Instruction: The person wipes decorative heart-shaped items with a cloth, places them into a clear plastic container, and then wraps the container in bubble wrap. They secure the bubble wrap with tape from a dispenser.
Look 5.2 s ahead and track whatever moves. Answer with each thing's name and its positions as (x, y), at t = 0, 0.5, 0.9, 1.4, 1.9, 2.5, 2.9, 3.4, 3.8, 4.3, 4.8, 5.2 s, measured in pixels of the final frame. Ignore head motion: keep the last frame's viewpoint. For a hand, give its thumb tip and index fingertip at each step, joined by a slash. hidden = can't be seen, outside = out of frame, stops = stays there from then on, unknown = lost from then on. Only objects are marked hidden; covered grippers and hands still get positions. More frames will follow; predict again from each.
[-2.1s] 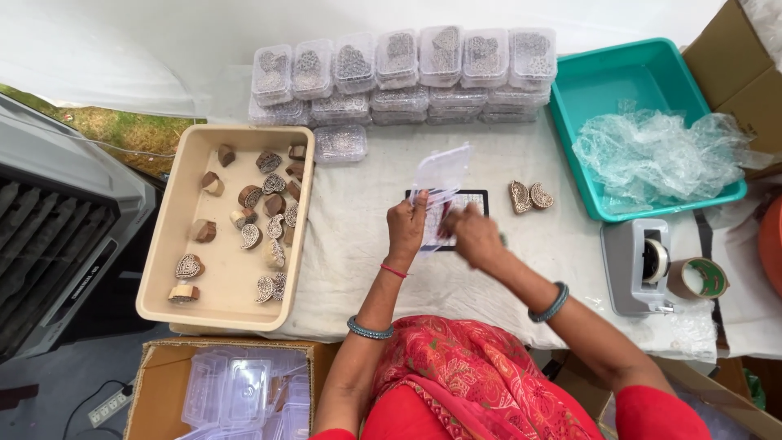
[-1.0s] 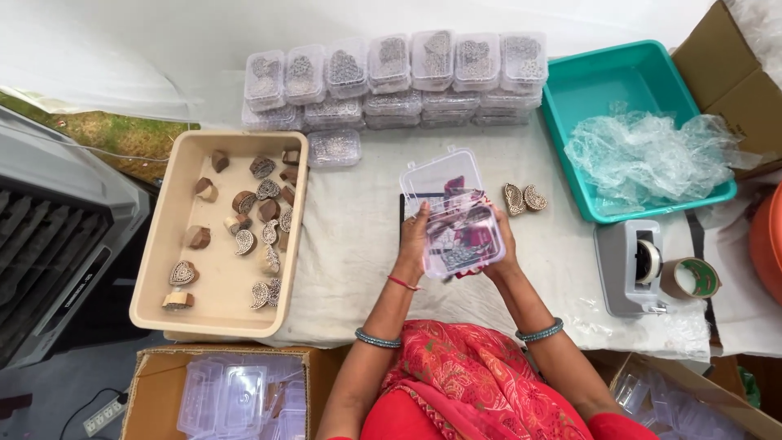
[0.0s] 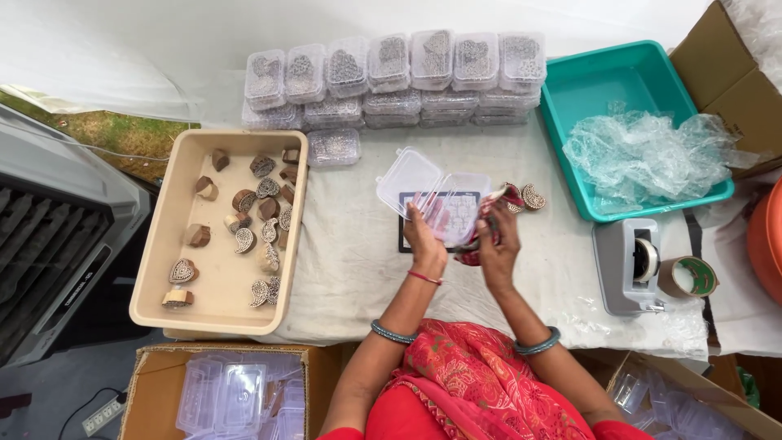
clear hinged plastic container: (434, 204) (444, 190) (423, 196) (453, 200) (450, 224) (437, 236) (440, 244) (442, 233) (436, 231) (437, 245) (421, 224) (444, 239)
red and white patterned cloth: (491, 220) (452, 224) (490, 237) (442, 273) (520, 215) (450, 211) (467, 250) (476, 221) (424, 227) (477, 248) (486, 254) (452, 224)
left hand: (409, 204)/(418, 194) (428, 204)/(429, 191) (406, 205)/(415, 196) (429, 207)/(437, 197) (423, 221)/(423, 205) (429, 227)/(425, 209) (434, 236)/(411, 194) (419, 229)/(422, 211) (421, 226)/(419, 213) (422, 235)/(419, 220) (398, 221)/(401, 221) (432, 233)/(435, 229)
right hand: (481, 221)/(489, 207) (450, 249)/(444, 233) (497, 227)/(496, 217) (455, 239)/(452, 230) (529, 201)/(528, 191) (447, 231)/(446, 218) (457, 231)/(451, 222) (477, 221)/(470, 212) (436, 258)/(423, 247) (481, 230)/(473, 219) (498, 239)/(492, 228) (456, 218)/(454, 204)

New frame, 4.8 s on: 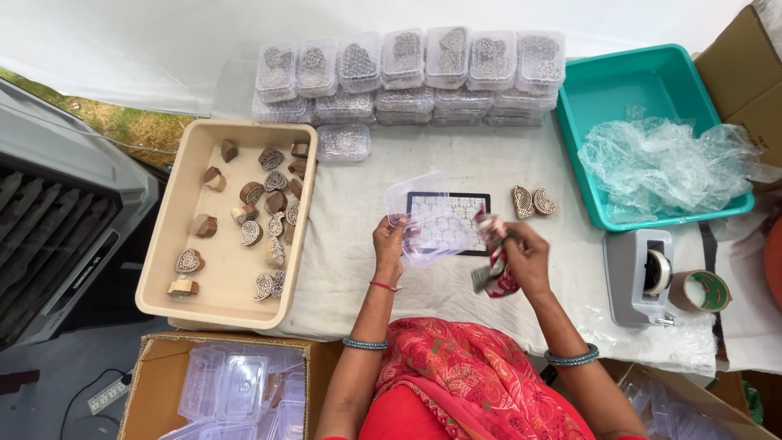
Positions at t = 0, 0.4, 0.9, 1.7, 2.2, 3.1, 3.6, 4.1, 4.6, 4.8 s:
clear hinged plastic container: (428, 222) (452, 238) (443, 236) (449, 215) (435, 213) (459, 240) (433, 199) (431, 205) (435, 203) (426, 201)
red and white patterned cloth: (494, 254) (460, 224) (455, 228) (446, 234) (495, 224) (464, 249) (484, 238) (487, 208) (442, 240) (462, 229)
left hand: (405, 218)/(407, 219) (439, 232)/(442, 227) (439, 240)/(439, 229) (430, 212)/(436, 210) (398, 203)/(415, 202) (431, 203)/(431, 178) (397, 188)/(414, 194) (422, 212)/(426, 208) (431, 219)/(442, 217) (425, 219)/(440, 213)
right hand: (507, 240)/(501, 228) (465, 217)/(462, 203) (448, 228)/(444, 207) (447, 239)/(437, 221) (498, 212)/(496, 194) (458, 217)/(443, 215) (490, 224)/(487, 203) (486, 214)/(490, 192) (454, 260)/(448, 242) (477, 248)/(473, 233)

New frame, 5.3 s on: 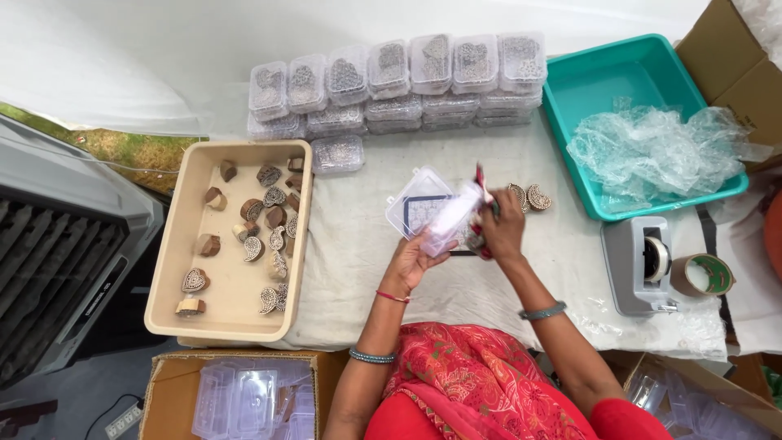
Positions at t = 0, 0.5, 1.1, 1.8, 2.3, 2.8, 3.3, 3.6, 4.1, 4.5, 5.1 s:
red and white patterned cloth: (480, 218) (499, 275) stops
long leaf-shaped carved wooden block: (517, 197) (517, 197) (517, 197) (514, 197) (514, 198) (441, 223) (435, 225) (435, 224) (435, 224) (432, 223) (459, 217)
left hand: (427, 228)/(439, 220) (426, 209)/(427, 205) (439, 255)/(427, 227) (438, 264)/(430, 232) (438, 264)/(432, 234) (438, 265)/(431, 234) stops
right hand: (487, 213)/(489, 197) (471, 228)/(474, 224) (470, 226)/(475, 227) (518, 222)/(515, 181) (509, 225)/(516, 188) (439, 244)/(439, 211) (437, 241)/(435, 216) (474, 223)/(479, 208) (533, 216)/(550, 192) (440, 226)/(451, 210) (455, 226)/(469, 213)

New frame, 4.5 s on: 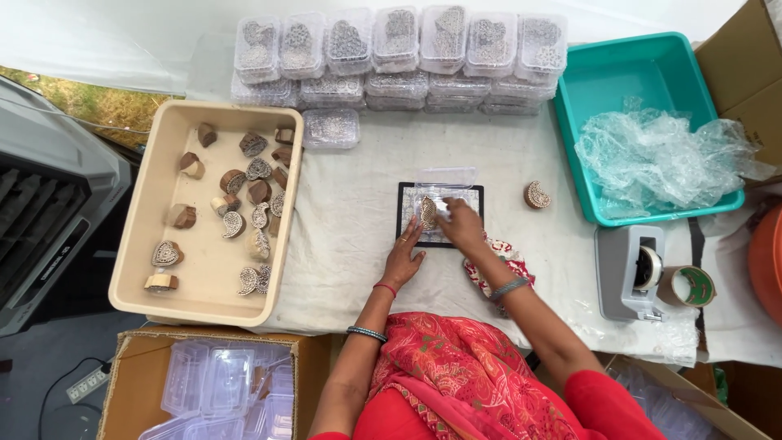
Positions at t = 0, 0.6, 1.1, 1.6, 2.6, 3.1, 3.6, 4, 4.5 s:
long leaf-shaped carved wooden block: (428, 211) (455, 207) stops
round paisley carved wooden block: (536, 196) (536, 196) (536, 196) (536, 198) (438, 213) stops
left hand: (425, 254)/(422, 221) (423, 254)/(423, 222) (422, 254)/(423, 221) (423, 253)/(423, 221) (430, 247)/(422, 216) (438, 234)/(444, 218) (422, 221)/(413, 201) (418, 212)/(408, 194) (427, 238)/(427, 213)
right hand: (436, 215)/(448, 200) (450, 216)/(465, 203) (463, 210)/(473, 203) (532, 212)/(545, 196) (458, 223)/(471, 209) (454, 231)/(464, 208) (471, 185)/(489, 162) (464, 222)/(463, 215) (462, 242)/(458, 228)

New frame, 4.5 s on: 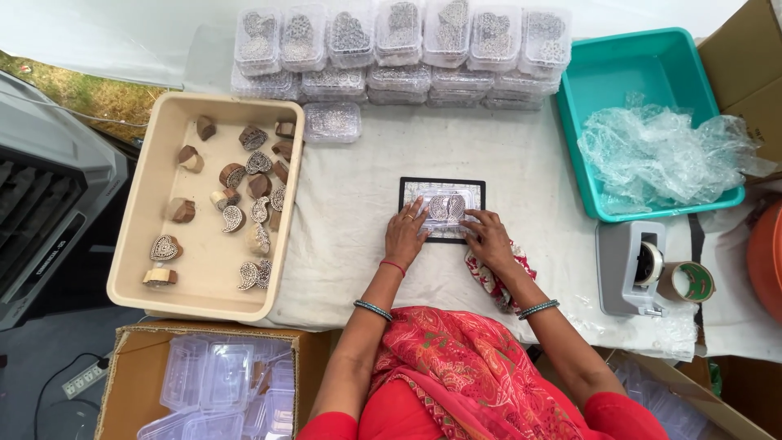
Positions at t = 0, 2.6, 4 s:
left hand: (428, 233)/(428, 208) outside/(682, 377) (430, 227)/(425, 207)
right hand: (464, 236)/(460, 222) (463, 231)/(468, 203) (670, 149)/(715, 131)

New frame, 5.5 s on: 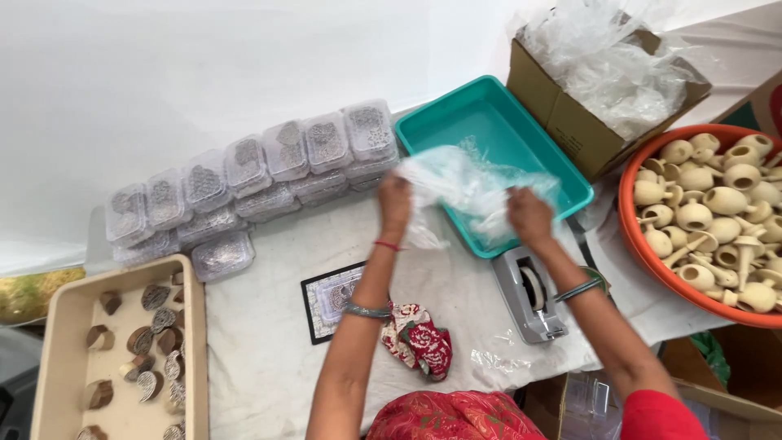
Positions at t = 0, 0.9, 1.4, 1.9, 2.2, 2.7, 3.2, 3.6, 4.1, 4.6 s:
clear bubble wrap sheet: (462, 189) (334, 307) (298, 324) (321, 320) (316, 323) (336, 317) (324, 327) (328, 320) (304, 323) (305, 293)
left hand: (408, 176)/(408, 171) (293, 287)/(323, 274) (267, 304)/(288, 298) (291, 330)/(295, 341) (255, 335)/(252, 317) (312, 308)/(302, 288) (275, 305)/(287, 315) (307, 330)/(275, 291) (230, 308)/(252, 309) (234, 319)/(231, 308)
right hand: (510, 197)/(512, 195) (342, 321)/(339, 260) (342, 276)/(344, 273) (342, 258)/(337, 254) (341, 263)/(344, 270) (333, 279)/(331, 286) (355, 262)/(353, 253) (354, 279)/(357, 285) (357, 301)/(357, 291) (368, 244)/(369, 252)

